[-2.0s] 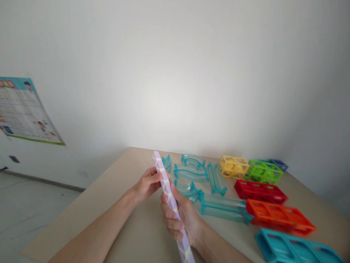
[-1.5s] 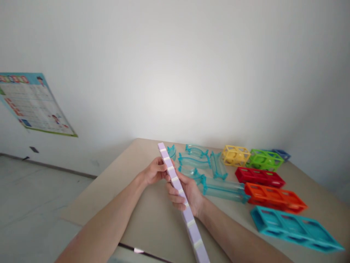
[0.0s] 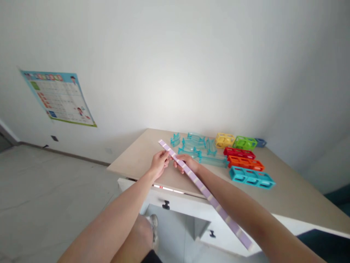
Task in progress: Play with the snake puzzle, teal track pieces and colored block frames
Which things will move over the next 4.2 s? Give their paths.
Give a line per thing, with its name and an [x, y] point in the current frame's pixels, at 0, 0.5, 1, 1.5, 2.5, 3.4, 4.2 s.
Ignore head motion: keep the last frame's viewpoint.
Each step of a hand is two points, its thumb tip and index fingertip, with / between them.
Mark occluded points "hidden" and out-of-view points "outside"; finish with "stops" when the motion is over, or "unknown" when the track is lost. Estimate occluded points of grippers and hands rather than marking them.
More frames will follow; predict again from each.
purple and white snake puzzle: [197, 181] [195, 177] [188, 164] [186, 159] [202, 147] [201, 154] [200, 152]
left hand: [171, 151]/[168, 156] [174, 149]/[171, 153] [171, 142]/[172, 140] [174, 142]/[174, 146] [189, 129]/[190, 139] [190, 140]/[188, 147] [191, 139]/[189, 148]
right hand: [177, 157]/[172, 161] [178, 153]/[173, 156] [179, 149]/[172, 152] [179, 149]/[175, 152] [200, 138]/[194, 142] [198, 146]/[193, 151] [198, 146]/[194, 152]

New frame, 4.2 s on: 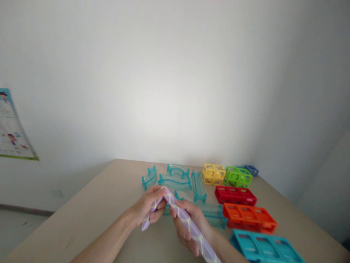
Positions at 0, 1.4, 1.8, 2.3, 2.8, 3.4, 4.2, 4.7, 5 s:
purple and white snake puzzle: [180, 213] [179, 222] [176, 225] [174, 227] [171, 229] [175, 221] [174, 224] [176, 221] [175, 221]
left hand: [166, 188]/[163, 203] [171, 193]/[170, 203] [168, 201]/[171, 210] [163, 192]/[170, 206] [164, 199]/[171, 207] [169, 193]/[176, 194] [168, 206]/[174, 186] [172, 198]/[174, 195] [172, 198]/[175, 196]
right hand: [177, 201]/[171, 214] [172, 203]/[166, 214] [172, 212]/[164, 229] [173, 209]/[160, 220] [173, 205]/[157, 223] [180, 198]/[166, 218] [173, 201]/[165, 221] [179, 196]/[167, 219] [178, 198]/[166, 218]

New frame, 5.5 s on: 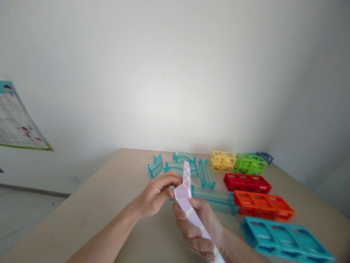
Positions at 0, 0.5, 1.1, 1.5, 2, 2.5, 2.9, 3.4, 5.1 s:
purple and white snake puzzle: [189, 210] [188, 204] [183, 217] [180, 210] [183, 209] [182, 204] [180, 205] [176, 208] [178, 213]
left hand: [175, 190]/[184, 190] [168, 170]/[180, 187] [174, 192]/[176, 197] [171, 187]/[170, 193] [178, 182]/[175, 186] [173, 181]/[174, 181] [169, 190]/[177, 188] [161, 192]/[179, 191] [170, 177]/[177, 186]
right hand: [182, 194]/[183, 214] [184, 181]/[179, 197] [169, 201]/[174, 212] [176, 199]/[170, 214] [179, 188]/[173, 203] [185, 188]/[175, 209] [182, 191]/[173, 215] [182, 194]/[172, 220] [175, 199]/[169, 216]

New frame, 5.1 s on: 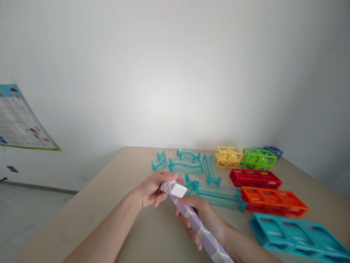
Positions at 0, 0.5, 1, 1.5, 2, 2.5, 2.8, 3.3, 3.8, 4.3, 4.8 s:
purple and white snake puzzle: [185, 210] [187, 208] [180, 208] [186, 201] [190, 197] [185, 202] [191, 196] [182, 195] [184, 188] stops
left hand: [175, 174]/[182, 183] [161, 184]/[178, 165] [160, 184]/[174, 182] [166, 165]/[168, 179] [178, 177]/[182, 176] [183, 175]/[184, 173] [181, 175]/[184, 164] [177, 171]/[181, 168] [174, 169]/[185, 166] [179, 179]/[184, 173] [179, 171]/[180, 169]
right hand: [181, 196]/[176, 213] [188, 197]/[179, 217] [181, 196]/[177, 225] [185, 196]/[176, 208] [190, 182]/[183, 200] unknown

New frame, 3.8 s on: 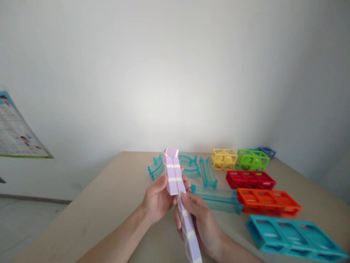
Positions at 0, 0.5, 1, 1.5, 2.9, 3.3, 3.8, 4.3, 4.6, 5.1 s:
purple and white snake puzzle: [180, 194] [180, 195] [179, 195] [178, 201] [168, 206] [166, 211] [170, 197] [178, 198] [186, 187] [184, 191]
left hand: [169, 174]/[180, 171] [174, 185]/[179, 178] [174, 176]/[176, 174] [176, 182]/[182, 187] [163, 168]/[179, 190] [158, 175]/[179, 196] [155, 164]/[173, 180] unknown
right hand: [184, 191]/[175, 204] [187, 197]/[183, 214] [182, 190]/[175, 212] [175, 196]/[166, 212] [170, 207]/[168, 230] [170, 209]/[169, 236] [177, 203]/[172, 207] [176, 201]/[175, 201] [188, 183]/[187, 201] [190, 187]/[185, 187]

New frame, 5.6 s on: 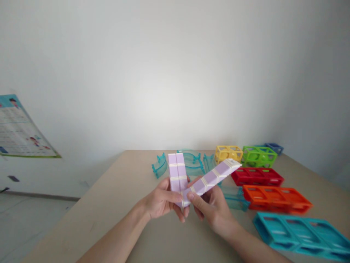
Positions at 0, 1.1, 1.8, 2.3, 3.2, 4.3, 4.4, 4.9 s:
purple and white snake puzzle: [188, 191] [186, 184] [183, 185] [183, 186] [182, 193] [185, 178] [188, 180] [186, 189]
left hand: [183, 199]/[190, 184] [183, 182]/[179, 175] [165, 173]/[178, 179] [162, 175]/[183, 175] [166, 171]/[192, 192] [188, 195]/[191, 181] [190, 200]/[193, 182] [193, 208]/[196, 202]
right hand: [187, 192]/[188, 190] [188, 187]/[188, 182] [187, 187]/[185, 189] [186, 188]/[184, 187] [189, 190]/[188, 199] [190, 188]/[190, 175] [192, 186]/[194, 174] [196, 183]/[191, 178]

